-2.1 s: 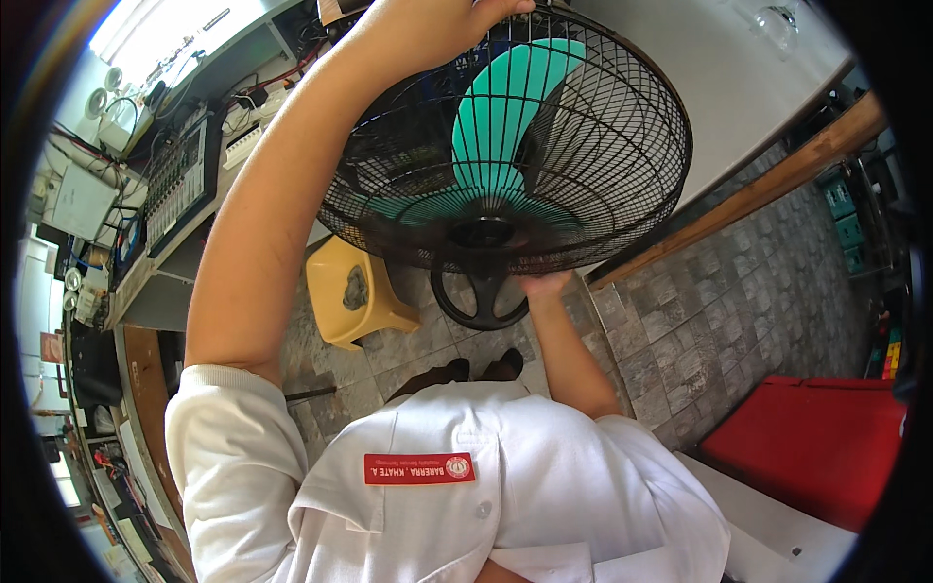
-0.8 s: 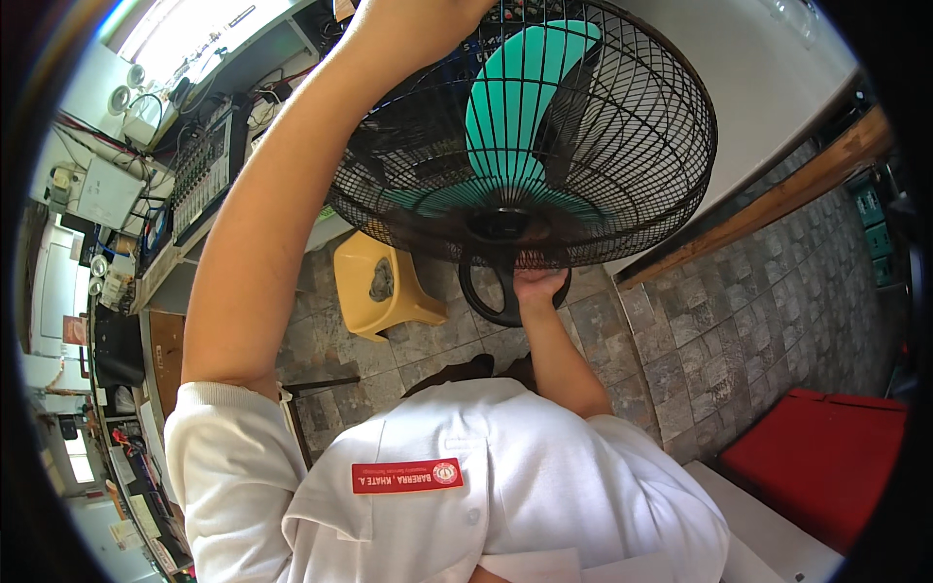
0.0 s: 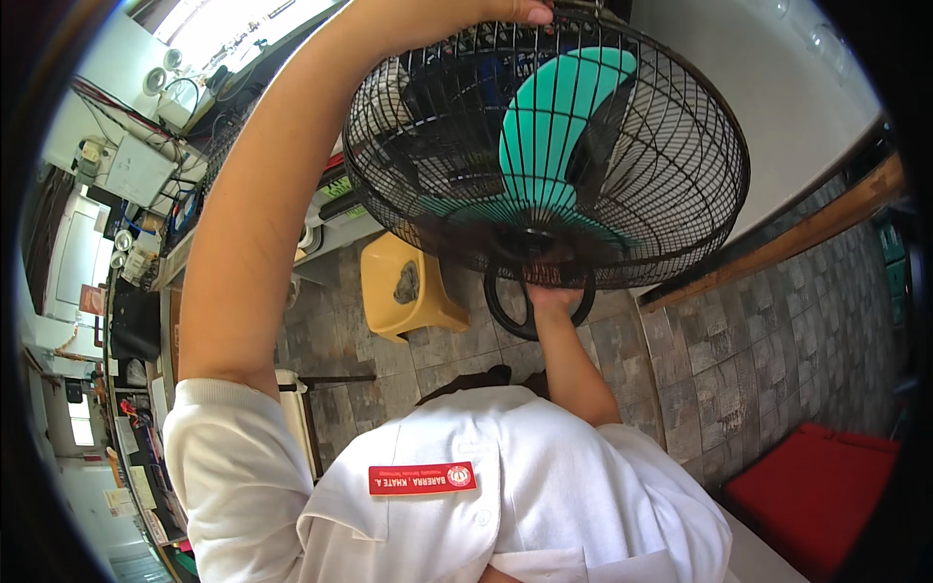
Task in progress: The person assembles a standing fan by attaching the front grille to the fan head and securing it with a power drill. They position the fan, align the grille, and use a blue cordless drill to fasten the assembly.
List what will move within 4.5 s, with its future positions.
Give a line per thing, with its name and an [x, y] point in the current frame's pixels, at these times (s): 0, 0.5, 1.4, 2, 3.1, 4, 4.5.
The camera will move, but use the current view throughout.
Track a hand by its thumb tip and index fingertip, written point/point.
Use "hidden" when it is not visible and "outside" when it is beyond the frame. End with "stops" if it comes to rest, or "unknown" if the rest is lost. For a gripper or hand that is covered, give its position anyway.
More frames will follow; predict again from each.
black standing fan with teal blades: [545, 168] [546, 169] [546, 220] [542, 324] [412, 526] [337, 540] [430, 471]
left hand: [534, 9]/outside [532, 13]/outside [544, 45]/[546, 34] [540, 300]/[532, 261] outside [207, 572]/[202, 566] unknown
right hand: [588, 262]/[574, 235] [588, 263]/[571, 236] [584, 301]/[566, 272] [578, 367]/[557, 341] [472, 499]/[458, 476] [407, 528]/[398, 508] [417, 496]/[403, 463]

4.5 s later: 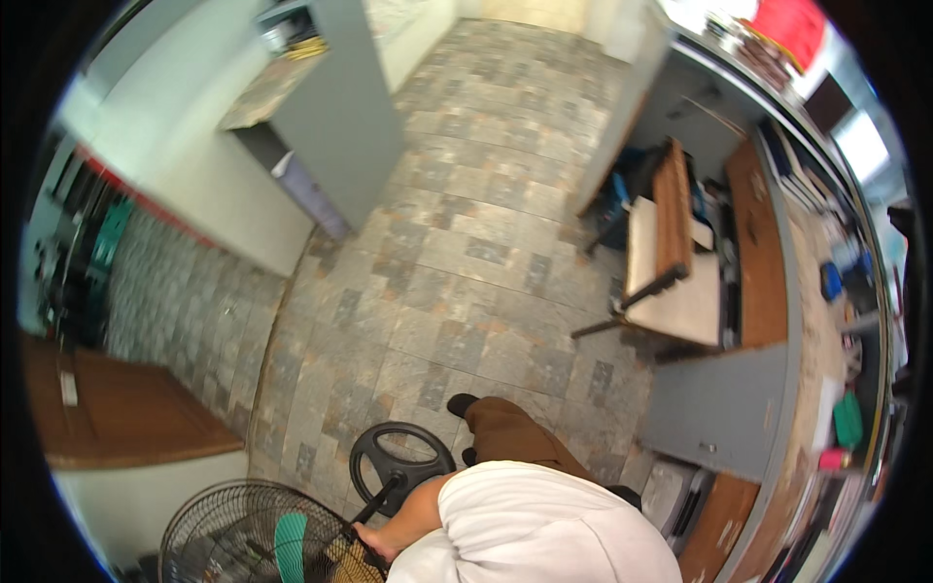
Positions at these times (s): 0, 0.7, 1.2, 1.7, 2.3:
black standing fan with teal blades: [299, 536] outside outside stops

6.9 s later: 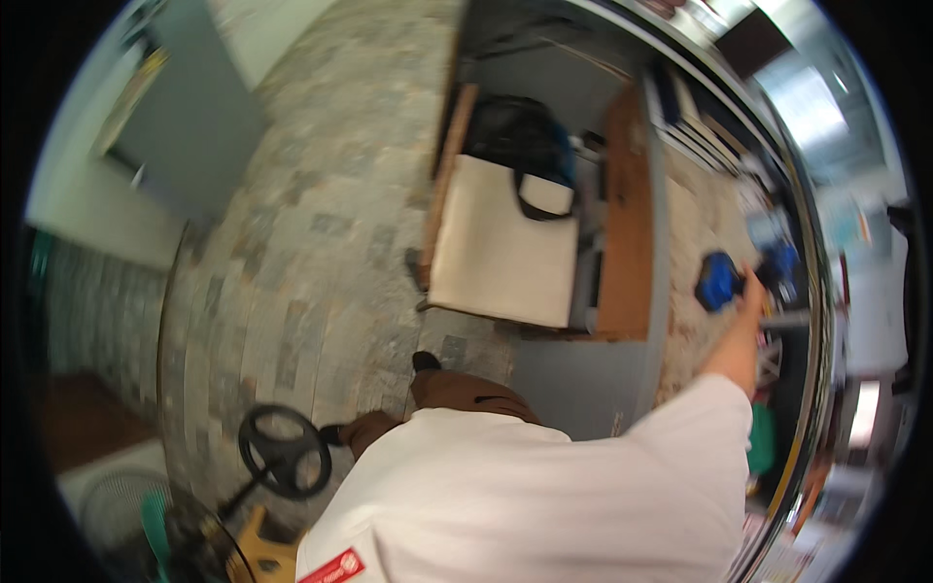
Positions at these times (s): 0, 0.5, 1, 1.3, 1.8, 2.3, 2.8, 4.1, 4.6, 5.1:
black standing fan with teal blades: hidden [186, 556] [154, 579] outside hidden [129, 573] hidden outside [139, 576] [137, 573]
blue cordless drill: [744, 278] [710, 279] [384, 203] [137, 200] [80, 343] [76, 397] [61, 427] hidden hidden hidden
right hand: [747, 263]/[750, 265] [765, 237]/[763, 234] unknown

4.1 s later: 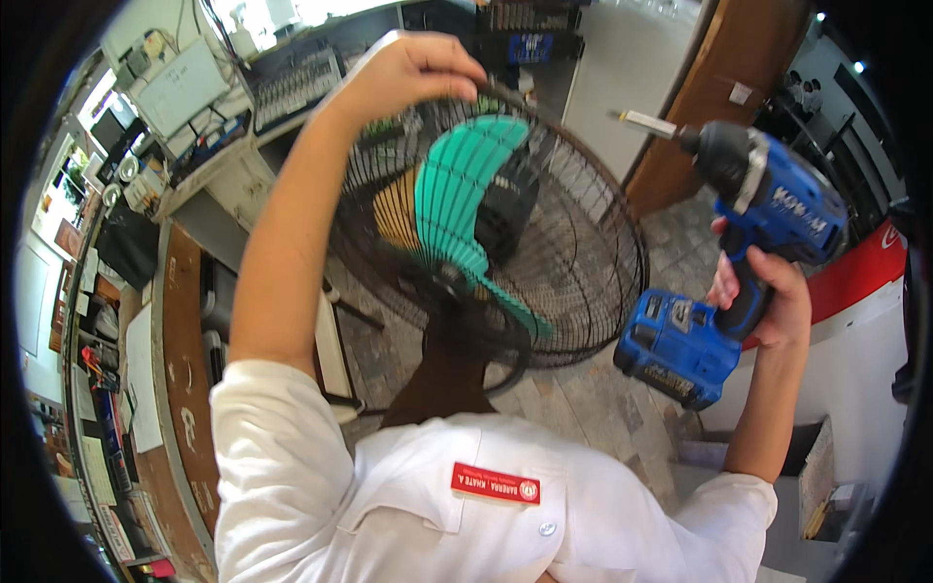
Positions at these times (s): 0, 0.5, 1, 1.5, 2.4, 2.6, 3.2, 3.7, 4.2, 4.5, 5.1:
black standing fan with teal blades: [488, 236] [503, 232] [508, 230] [515, 220] [520, 222] [527, 209] [509, 219] [499, 217] [490, 221] stops
blue cordless drill: [741, 270] [747, 306] [742, 319] [736, 320] [729, 327] [727, 312] [706, 213] [673, 225] [650, 242] [647, 243] [647, 229]
left hand: [469, 92]/[475, 79] [509, 86]/[507, 74] [511, 79]/[504, 68] [479, 69]/[481, 57] [484, 73]/[485, 61] [496, 81]/[507, 67] [490, 92]/[510, 73] [496, 92]/[495, 68] [493, 90]/[476, 71] [488, 91]/[480, 72] [468, 87]/[477, 72]
right hand: [757, 244]/[715, 222] [782, 286]/[748, 255] [766, 300]/[737, 271] [748, 314]/[727, 286] [742, 317]/[718, 289] [738, 305]/[718, 279] [716, 169]/[678, 176] [703, 174]/[648, 176] [669, 202]/[626, 195] [663, 201]/[621, 196] [662, 186]/[620, 186]

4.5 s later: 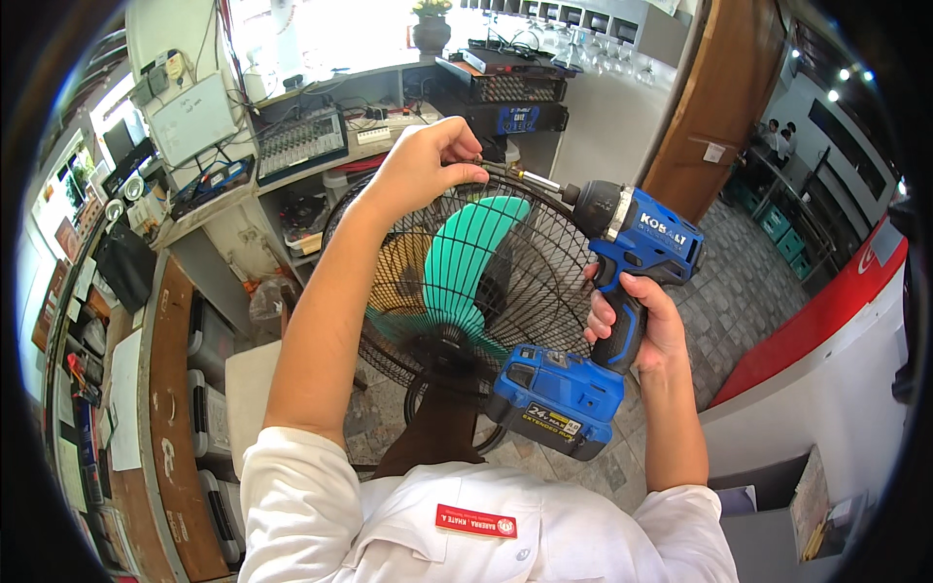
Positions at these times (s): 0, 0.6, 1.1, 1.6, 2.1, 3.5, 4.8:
blue cordless drill: [615, 313] [617, 301] [618, 299] [617, 297] [615, 290] hidden [608, 296]
left hand: [478, 173]/[472, 155] [461, 169]/[469, 155] [461, 173]/[464, 163] [464, 173]/[471, 161] [464, 169]/[462, 153] [453, 174]/[450, 164] [447, 163]/[456, 158]
right hand: [630, 274]/[593, 271] [630, 260]/[593, 262] [632, 257]/[594, 259] [628, 257]/[592, 258] [623, 245]/[588, 247] unknown

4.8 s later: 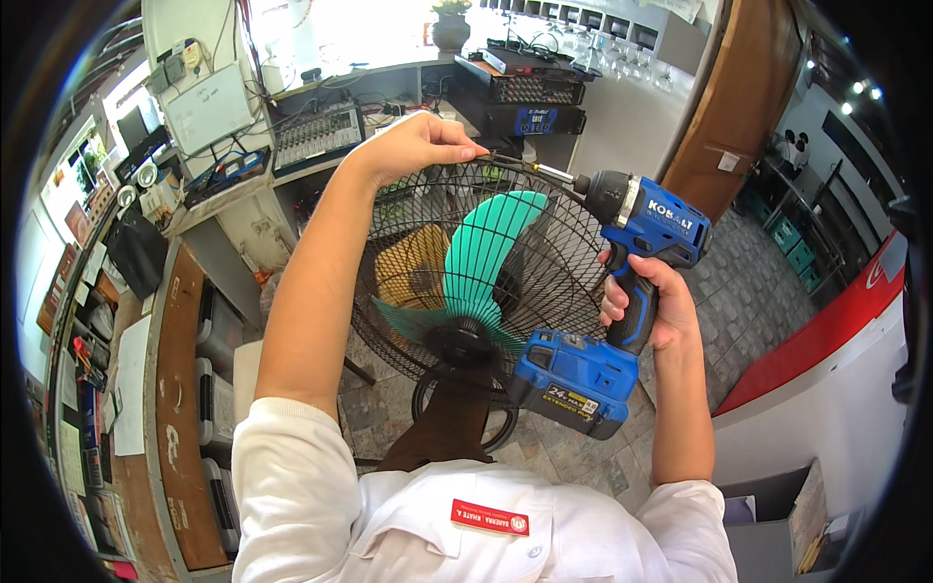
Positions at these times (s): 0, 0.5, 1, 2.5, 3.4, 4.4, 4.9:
blue cordless drill: [627, 299] [625, 296] hidden [641, 284] stops

